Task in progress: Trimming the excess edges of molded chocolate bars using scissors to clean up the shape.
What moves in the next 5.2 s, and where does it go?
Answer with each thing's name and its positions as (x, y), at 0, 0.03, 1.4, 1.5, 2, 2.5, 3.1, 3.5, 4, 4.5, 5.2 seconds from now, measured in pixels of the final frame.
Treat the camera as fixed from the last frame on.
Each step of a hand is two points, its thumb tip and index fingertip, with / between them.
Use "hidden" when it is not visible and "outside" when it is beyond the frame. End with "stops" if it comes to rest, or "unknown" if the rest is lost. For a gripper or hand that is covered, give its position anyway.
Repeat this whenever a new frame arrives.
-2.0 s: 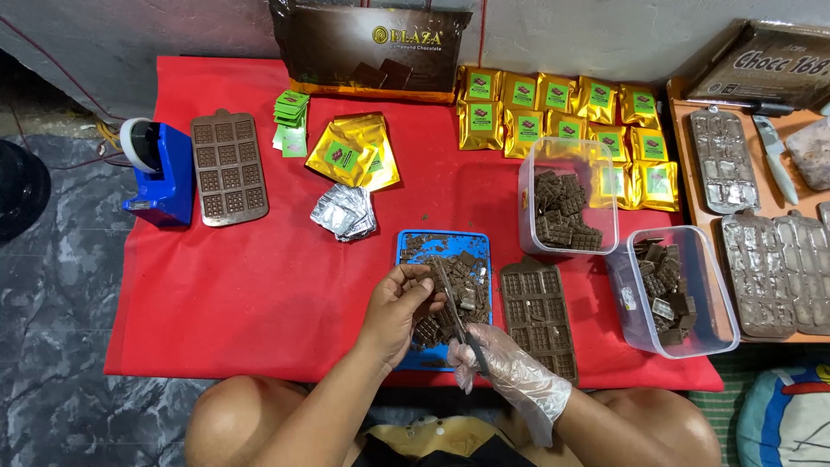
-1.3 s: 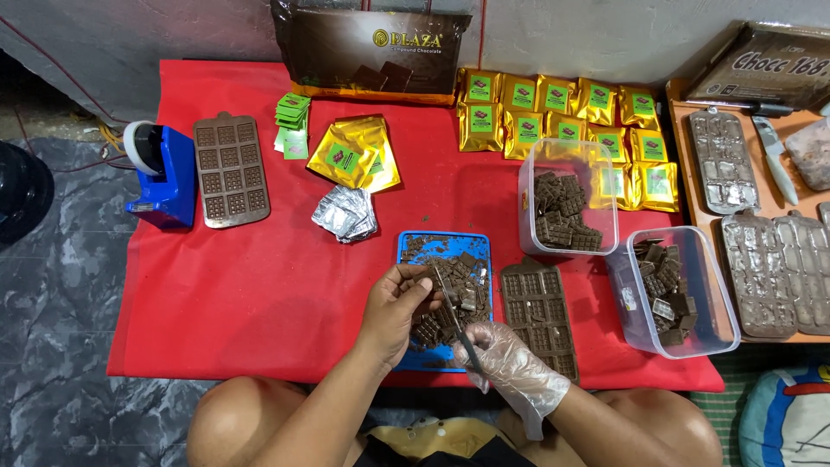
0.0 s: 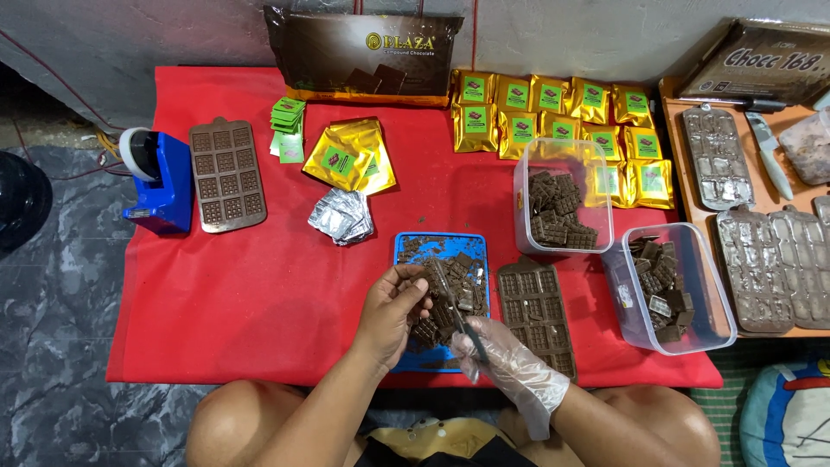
left hand: (426, 284)/(422, 273) (426, 284)/(422, 273) (419, 278)/(407, 260) (419, 278)/(408, 264) (420, 279)/(410, 265) (420, 278)/(410, 264) (427, 283)/(417, 270) (424, 282)/(415, 268) (428, 285)/(416, 272) (418, 279)/(418, 253) (418, 278)/(406, 256)

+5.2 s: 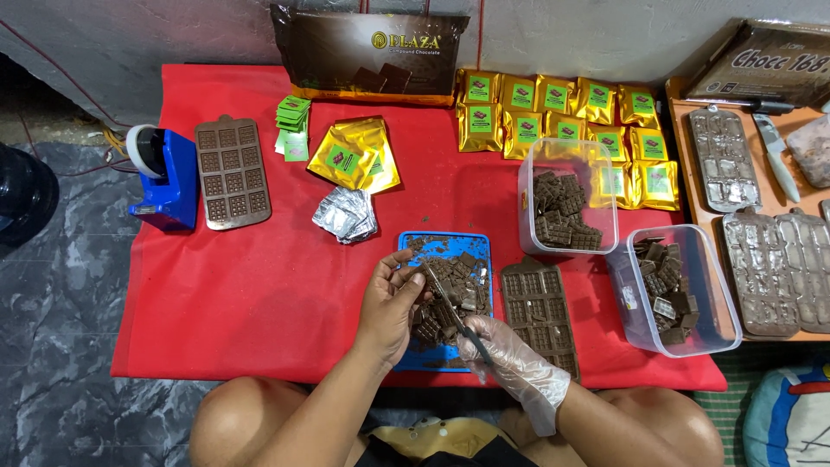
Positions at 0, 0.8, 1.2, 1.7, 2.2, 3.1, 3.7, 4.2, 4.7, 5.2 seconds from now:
black-handled scissors: (456, 318) (463, 316) (456, 318) (457, 316) (469, 300) (461, 317) stops
right hand: (460, 333)/(471, 350) (461, 333)/(476, 344) (460, 339)/(474, 350) (459, 332)/(473, 344) (477, 309)/(483, 330) (462, 339)/(471, 347) stops

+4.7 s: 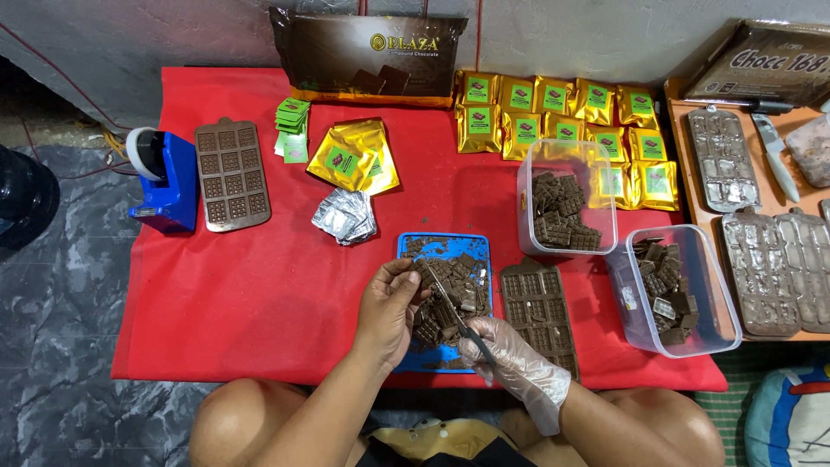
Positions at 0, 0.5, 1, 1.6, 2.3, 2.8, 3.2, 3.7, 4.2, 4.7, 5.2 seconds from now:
black-handled scissors: (459, 319) (460, 319) (459, 319) (459, 317) (478, 309) (465, 309) (464, 308) (463, 307) (465, 307) (500, 278) (503, 282)
small molded chocolate bar: (420, 274) (421, 274) (422, 275) (427, 276) (425, 279) (425, 281) (424, 279) (425, 280) (426, 281) (433, 278) (432, 290)
left hand: (417, 275)/(409, 264) (416, 276)/(408, 265) (418, 278)/(411, 266) (425, 282)/(417, 270) (419, 285)/(417, 263) (415, 285)/(413, 272) (417, 284)/(406, 269) (418, 283)/(407, 269) (421, 284)/(408, 270) (428, 285)/(428, 265) (436, 293)/(430, 279)
right hand: (459, 339)/(476, 354) (458, 339)/(475, 350) (461, 337)/(478, 348) (458, 339)/(477, 346) (472, 334)/(487, 338) (483, 338)/(484, 342) (474, 340)/(482, 344) (474, 335)/(483, 342) (471, 333)/(481, 337) (517, 299)/(530, 292) (510, 302)/(520, 309)

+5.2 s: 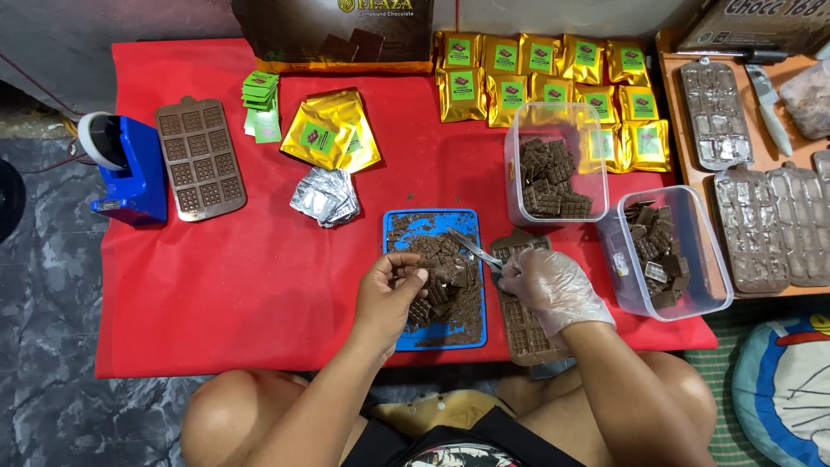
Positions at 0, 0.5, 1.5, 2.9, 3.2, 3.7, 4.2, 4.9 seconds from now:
black-handled scissors: (490, 261) (466, 255) (466, 255) (466, 255) (466, 255) (466, 255) (466, 255) (494, 257)
small molded chocolate bar: (419, 271) (448, 280) hidden hidden hidden hidden hidden hidden
small molded chocolate bar: hidden hidden hidden hidden hidden (440, 274) (451, 287) (422, 280)
left hand: (423, 274)/(416, 260) (443, 290)/(437, 275) (412, 274)/(414, 254) (383, 278)/(389, 252) (402, 283)/(397, 254) (405, 276)/(396, 251) (444, 288)/(448, 281) (419, 278)/(421, 274)
right hand: (500, 279)/(511, 284) (445, 291)/(447, 279) (489, 225)/(502, 222) (460, 250)/(463, 239) (447, 290)/(464, 268) (463, 282)/(464, 271) (468, 277)/(462, 279) (506, 282)/(527, 277)

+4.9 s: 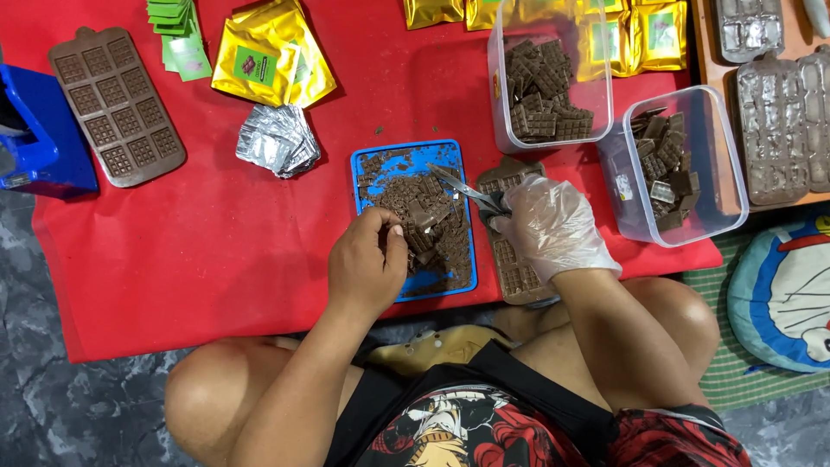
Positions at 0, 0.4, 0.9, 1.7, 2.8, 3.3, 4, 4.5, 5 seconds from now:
black-handled scissors: (477, 197) (479, 196) (465, 197) (453, 207) (455, 206) (453, 204) (457, 199) (449, 213) (450, 211)
small molded chocolate bar: (399, 230) (404, 238) (413, 247) hidden hidden hidden hidden hidden hidden
left hand: (394, 229)/(397, 224) (394, 238)/(407, 228) (426, 244)/(414, 244) (409, 258)/(425, 195) (404, 250)/(411, 192) (400, 252)/(402, 198) (402, 250)/(402, 195) (403, 249)/(403, 196) (407, 253)/(411, 203)
right hand: (495, 221)/(518, 213) (495, 214)/(518, 208) (484, 213)/(513, 198) (484, 238)/(505, 207) (477, 226)/(508, 186) (486, 237)/(508, 201) (484, 227)/(511, 197) (479, 235)/(507, 196) (478, 237)/(506, 197)

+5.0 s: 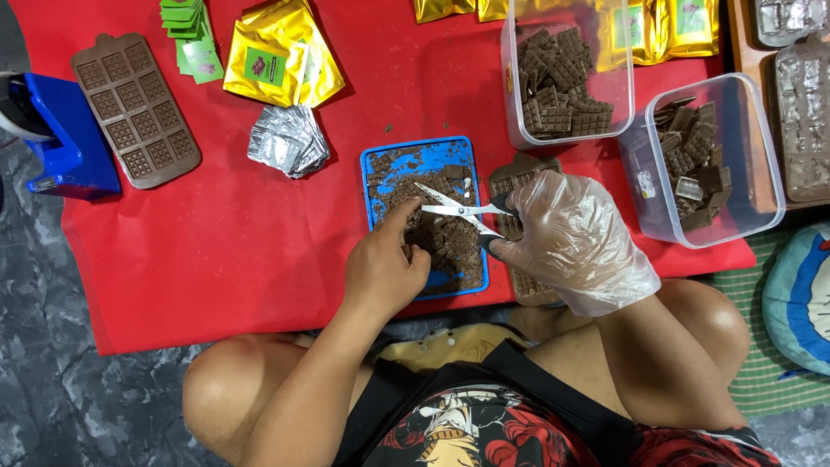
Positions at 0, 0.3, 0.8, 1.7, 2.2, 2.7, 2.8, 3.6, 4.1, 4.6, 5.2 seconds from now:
black-handled scissors: (462, 210) (465, 199) (474, 213) (446, 262) (438, 265) (435, 264) (435, 263) (440, 263) (437, 265) (440, 262) (438, 257)
left hand: (415, 254)/(420, 204) (412, 237)/(419, 215) (398, 238)/(416, 208) (404, 221)/(406, 210) (402, 216)/(401, 212) (404, 219)/(400, 213) (403, 220)/(399, 212) (399, 218)/(396, 211) stops
right hand: (489, 238)/(518, 196) (493, 229)/(528, 196) (455, 240)/(468, 252) (442, 291)/(442, 294) (444, 295)/(439, 303) (437, 291)/(439, 302) (434, 286)/(439, 303) (447, 291)/(450, 301) (443, 288)/(440, 306) (433, 288)/(446, 302) (452, 266)/(445, 298)

